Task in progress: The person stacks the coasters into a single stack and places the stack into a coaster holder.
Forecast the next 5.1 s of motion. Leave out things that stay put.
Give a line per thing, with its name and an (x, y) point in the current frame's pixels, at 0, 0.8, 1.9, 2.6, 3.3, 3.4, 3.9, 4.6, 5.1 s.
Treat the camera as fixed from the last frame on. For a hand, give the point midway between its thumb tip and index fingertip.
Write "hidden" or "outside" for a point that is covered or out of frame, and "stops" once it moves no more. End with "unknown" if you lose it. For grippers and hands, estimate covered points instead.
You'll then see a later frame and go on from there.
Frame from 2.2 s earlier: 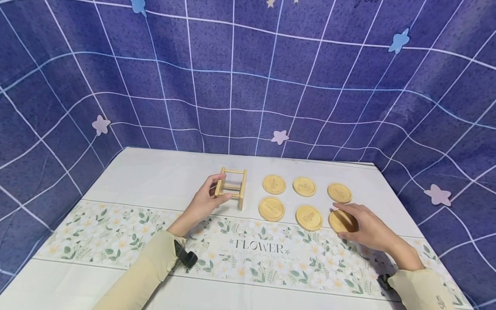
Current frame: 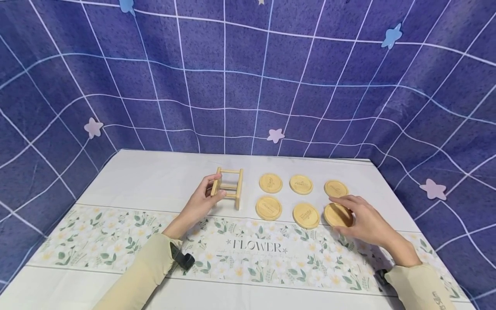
round wooden coaster: (337, 215) (334, 215) (328, 215) (322, 214) (317, 214) (316, 214) (311, 213) stops
right hand: (327, 213) (323, 215) (318, 214) (311, 213) (307, 212) (306, 212) (301, 212) stops

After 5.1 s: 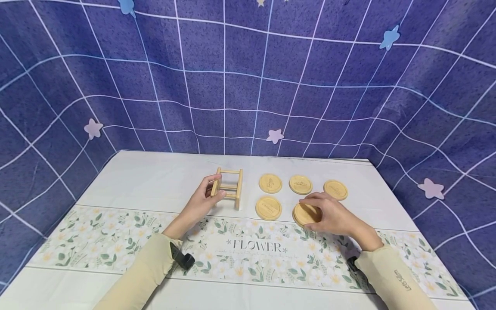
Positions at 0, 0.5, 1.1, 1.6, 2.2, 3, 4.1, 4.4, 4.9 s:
right hand: (298, 214) (297, 214) (297, 214) (296, 214) (292, 212) (283, 209) (271, 208) (268, 208) (264, 208)

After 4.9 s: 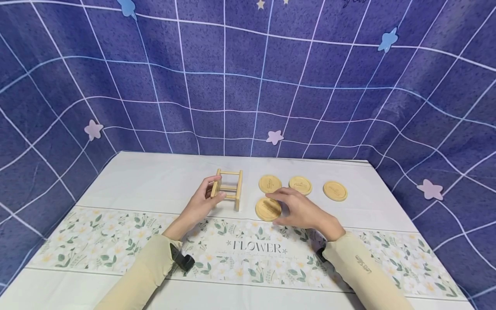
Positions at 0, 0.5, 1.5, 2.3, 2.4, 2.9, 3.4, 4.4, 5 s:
round wooden coaster: (268, 209) (268, 209) (269, 210) (270, 211) (271, 211) (271, 211) (272, 208) (279, 203) (282, 203)
right hand: (264, 209) (263, 208) (262, 210) (263, 210) (263, 210) (263, 210) (264, 207) (271, 202) (275, 202)

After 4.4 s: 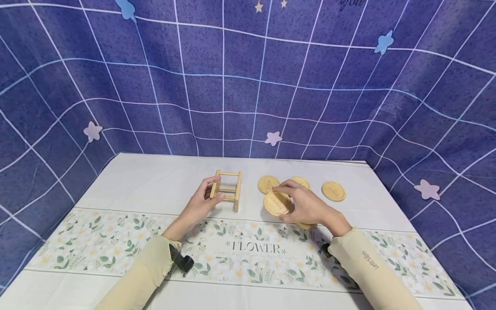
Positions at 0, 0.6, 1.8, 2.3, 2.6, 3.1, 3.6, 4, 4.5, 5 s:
round wooden coaster: (277, 203) (281, 203) (291, 204) (297, 207) (300, 208) (303, 210) (306, 211) stops
right hand: (270, 203) (274, 203) (284, 204) (289, 207) (292, 208) (296, 210) (300, 210) stops

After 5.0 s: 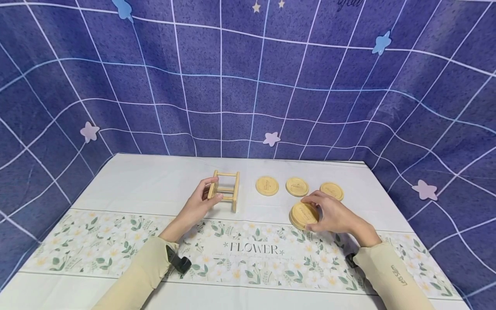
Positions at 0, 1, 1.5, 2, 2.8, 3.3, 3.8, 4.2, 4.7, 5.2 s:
right hand: (298, 213) (298, 211) (303, 197) (306, 191) (310, 189) (313, 187) (317, 187) (318, 186) (321, 186) (322, 186)

